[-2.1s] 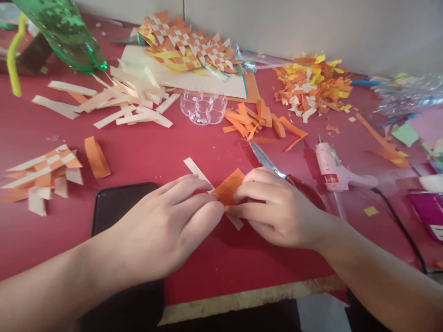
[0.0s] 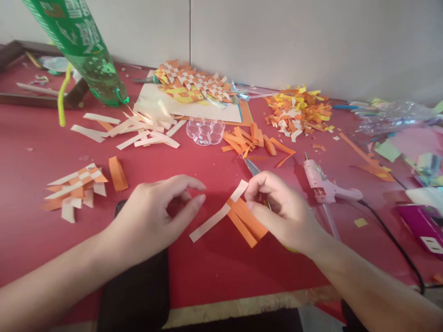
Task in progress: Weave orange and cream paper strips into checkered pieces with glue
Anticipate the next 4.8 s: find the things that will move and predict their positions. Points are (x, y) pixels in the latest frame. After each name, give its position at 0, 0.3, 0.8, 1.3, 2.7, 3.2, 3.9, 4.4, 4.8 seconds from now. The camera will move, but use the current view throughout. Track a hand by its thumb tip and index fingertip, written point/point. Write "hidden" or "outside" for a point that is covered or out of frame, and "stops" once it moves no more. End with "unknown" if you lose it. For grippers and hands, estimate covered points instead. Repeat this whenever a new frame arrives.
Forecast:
orange and cream paper strip weave: (239, 217) (229, 208) (226, 216) (227, 222) (233, 233) (232, 235) (231, 228) (229, 225) (228, 218)
left hand: (198, 198)/(201, 192) (165, 161)/(171, 155) (210, 217)/(214, 210) (222, 230)/(217, 203) (213, 221)/(221, 202) (217, 229)/(227, 207) (221, 222)/(224, 204) (220, 216)/(220, 203) (222, 206)/(215, 185)
right hand: (249, 200)/(250, 196) (246, 211)/(236, 216) (227, 228)/(218, 217) (230, 219)/(227, 212) (236, 221)/(229, 222) (234, 225)/(232, 223) (236, 217)/(238, 207) (240, 216)/(240, 198) (243, 212)/(250, 193)

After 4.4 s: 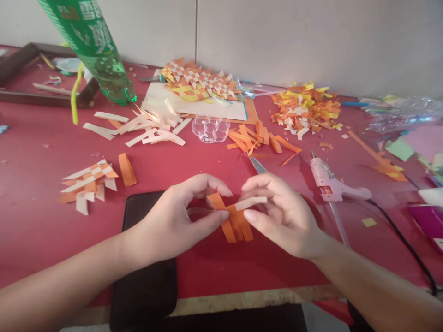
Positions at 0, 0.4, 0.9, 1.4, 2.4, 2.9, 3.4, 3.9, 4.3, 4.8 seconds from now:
orange and cream paper strip weave: (235, 219) (234, 213) (234, 213) (232, 224) (232, 226) (232, 228) (234, 228) (232, 224) (231, 215) (230, 208)
left hand: (226, 210)/(226, 199) (229, 201)/(221, 181) (230, 204)/(225, 204) (227, 210)/(228, 207) (229, 214)/(230, 212) (231, 217)/(231, 215) (233, 218)/(228, 219) (227, 216)/(226, 212) (219, 203)/(219, 184) (223, 225)/(218, 220)
right hand: (245, 211)/(245, 193) (248, 207)/(256, 189) (244, 210)/(261, 193) (242, 225)/(238, 210) (246, 216)/(239, 217) (244, 218)/(246, 217) (243, 216)/(251, 217) (241, 213)/(250, 208) (240, 202)/(242, 191) (241, 199)/(239, 191)

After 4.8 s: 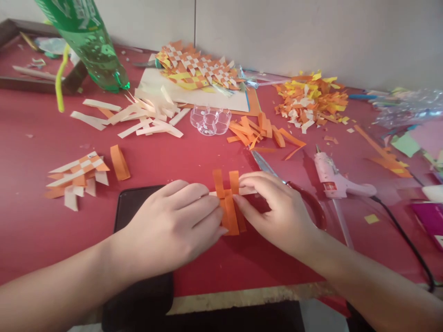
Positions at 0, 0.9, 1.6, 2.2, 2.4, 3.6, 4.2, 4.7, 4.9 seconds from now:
orange and cream paper strip weave: (230, 205) (228, 200) (218, 199) (216, 198) (214, 196) (220, 197) stops
cream paper strip: hidden hidden (166, 127) (168, 131) (174, 141) (229, 192) (232, 227) (232, 210) (233, 211)
folded cream paper strip: hidden hidden hidden (178, 130) (186, 147) (191, 147) stops
left hand: (222, 222)/(217, 217) (227, 226)/(224, 210) (150, 135)/(154, 133) (145, 130)/(157, 126) (146, 134)/(156, 129) (212, 205)/(211, 199) (214, 206)/(214, 208) (211, 201)/(212, 208) (214, 206)/(216, 213)
right hand: (241, 195)/(239, 187) (239, 205)/(233, 200) (237, 205)/(226, 196) (234, 210)/(218, 199) (236, 208)/(217, 201) (255, 193)/(244, 194) (237, 210)/(224, 205) (238, 208)/(226, 199) (239, 204)/(226, 204)

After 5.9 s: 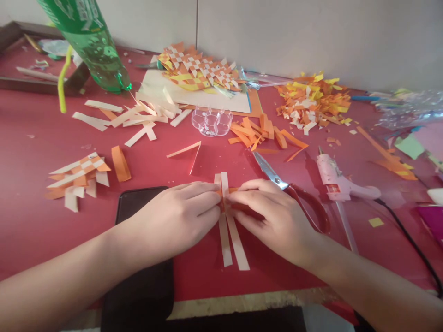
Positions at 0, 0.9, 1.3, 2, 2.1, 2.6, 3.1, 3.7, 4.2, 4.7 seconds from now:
pink hot glue gun: (334, 181) (334, 181) (334, 181) (334, 181) (334, 181) (334, 181) (334, 181) (308, 187) (285, 193) (277, 185)
left hand: (218, 210)/(212, 218) (218, 208)/(214, 213) (219, 210)/(215, 217) (219, 215)/(221, 214) (219, 215)/(221, 214) (216, 211)/(210, 218) (218, 214)/(219, 210) (215, 214)/(219, 211) (214, 213)/(220, 210) (217, 213)/(215, 210)
right hand: (238, 204)/(228, 198) (237, 207)/(229, 190) (241, 204)/(230, 191) (239, 204)/(230, 192) (239, 204)/(230, 190) (240, 205)/(230, 190) (354, 164)/(348, 145) unknown

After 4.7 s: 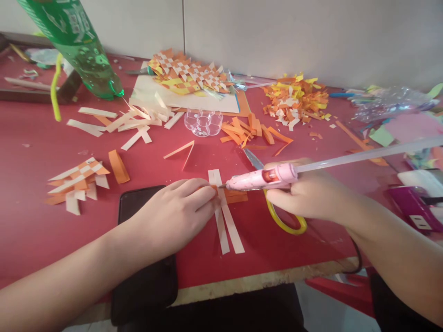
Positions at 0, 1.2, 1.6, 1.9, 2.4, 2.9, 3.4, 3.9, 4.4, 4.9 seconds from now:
pink hot glue gun: (267, 177) hidden (265, 164) (269, 184) (265, 186) (263, 185) (256, 187) (317, 172) (312, 171) (312, 171)
left hand: (212, 206)/(211, 204) (213, 210)/(217, 204) (211, 209)/(217, 203) (212, 207)/(220, 200) (212, 208)/(220, 200) (213, 210)/(217, 203) (212, 208)/(220, 203) (212, 207)/(214, 206) (211, 206)/(214, 206) (211, 206)/(209, 209)

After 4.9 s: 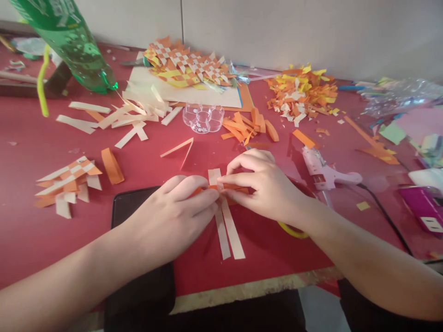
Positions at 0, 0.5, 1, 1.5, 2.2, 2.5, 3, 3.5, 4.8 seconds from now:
left hand: (211, 209)/(209, 211) (209, 208)/(207, 212) (189, 194)/(194, 187) (197, 208)/(207, 188) (202, 217)/(213, 201) (203, 220)/(212, 211) (206, 219)/(219, 203) (207, 221)/(223, 201) (204, 219)/(219, 199)
right hand: (224, 186)/(219, 185) (224, 189)/(219, 184) (223, 190)/(221, 185) (224, 190)/(223, 186) (224, 191)/(221, 186) (223, 190)/(222, 187) (227, 182)/(235, 187) (228, 181)/(234, 189) (234, 187)/(225, 191)

